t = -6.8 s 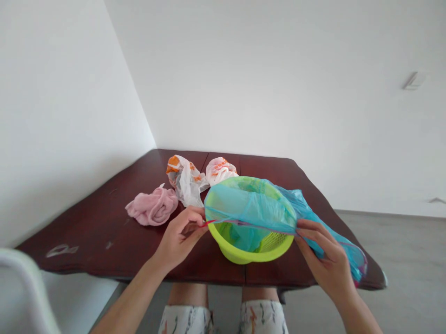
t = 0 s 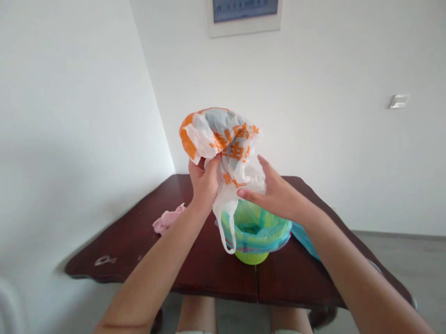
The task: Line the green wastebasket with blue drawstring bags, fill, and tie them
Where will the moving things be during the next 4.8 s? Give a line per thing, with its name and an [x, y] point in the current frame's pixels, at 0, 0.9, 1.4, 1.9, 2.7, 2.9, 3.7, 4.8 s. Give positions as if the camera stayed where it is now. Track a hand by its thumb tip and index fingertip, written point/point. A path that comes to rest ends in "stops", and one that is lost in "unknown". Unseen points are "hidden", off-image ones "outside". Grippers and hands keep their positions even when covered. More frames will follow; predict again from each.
blue drawstring bag: [255, 230] [255, 230] [255, 230] [258, 227] [257, 224] [256, 222] stops
white plastic bag with orange print: [223, 153] hidden hidden [243, 225] [254, 224] stops

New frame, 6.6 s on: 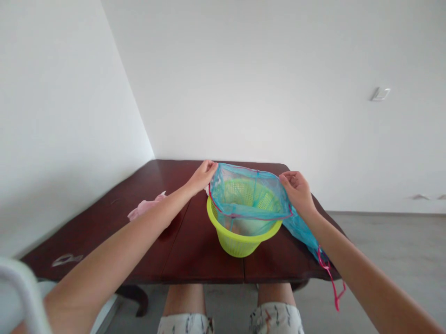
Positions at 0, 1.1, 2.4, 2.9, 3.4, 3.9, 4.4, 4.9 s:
blue drawstring bag: [248, 198] [250, 201] [251, 207] [252, 211] [245, 216] [244, 216] [240, 214] [239, 218]
left hand: [220, 165]/[216, 169] [214, 173]/[209, 177] [201, 173]/[196, 170] [225, 162]/[225, 155] [244, 179]/[238, 162] [238, 174]/[232, 179] [214, 164]/[196, 187] [241, 147]/[238, 161]
right hand: [279, 176]/[283, 178] [298, 208]/[299, 219] [315, 210]/[323, 209] [308, 190]/[309, 176] [276, 195]/[280, 172] [278, 200]/[274, 179] [287, 184]/[275, 184] [256, 173]/[252, 182]

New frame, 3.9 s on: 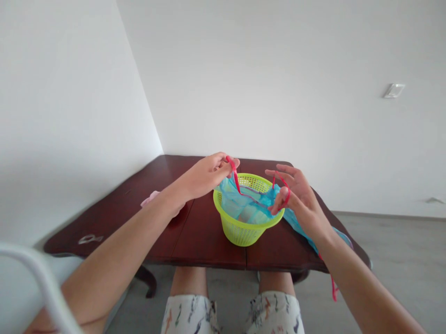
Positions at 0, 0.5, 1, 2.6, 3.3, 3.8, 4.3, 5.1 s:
left hand: [243, 164]/[237, 170] [222, 155]/[205, 175] [247, 140]/[243, 153] [246, 137]/[250, 157] [257, 176]/[257, 178] [250, 179]/[276, 163] [245, 175]/[267, 177] [210, 190]/[219, 191]
right hand: [279, 187]/[277, 170] [288, 173]/[277, 174] [259, 161]/[256, 170] [243, 179]/[243, 184] [252, 173]/[244, 173] [253, 164]/[246, 184] unknown

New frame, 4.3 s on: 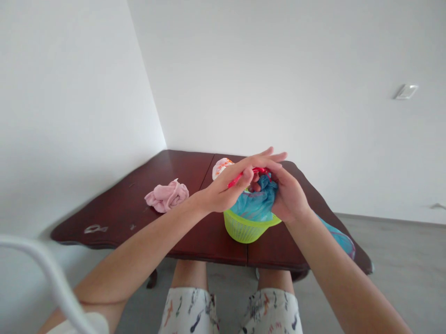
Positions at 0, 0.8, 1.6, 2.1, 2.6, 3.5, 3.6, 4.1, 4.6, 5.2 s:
blue drawstring bag: [254, 201] [247, 200] [246, 199] [257, 140] [266, 95] hidden hidden hidden [246, 168] [246, 168]
blue drawstring bag: [333, 236] [333, 236] [333, 236] [333, 236] [333, 236] [333, 236] [333, 236] [333, 236] [333, 236] [324, 199]
left hand: [256, 172]/[276, 175] [216, 186]/[224, 188] [243, 197]/[245, 199] [195, 208]/[202, 209] [204, 209]/[209, 214] [206, 208]/[209, 215] [206, 207]/[209, 215] [207, 208]/[210, 216] [205, 207]/[208, 214] [207, 206]/[208, 212]

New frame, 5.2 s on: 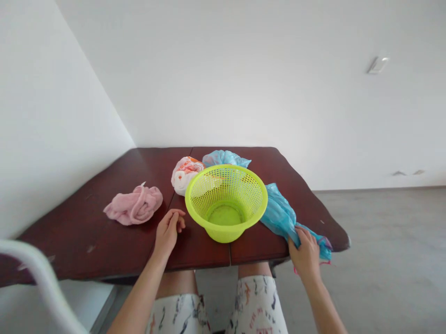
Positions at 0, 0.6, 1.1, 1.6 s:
blue drawstring bag: [291, 223] [278, 286] [259, 329] outside
left hand: [180, 210]/[184, 216] outside/[247, 280] [210, 275]/[212, 274] [198, 264]/[202, 266]

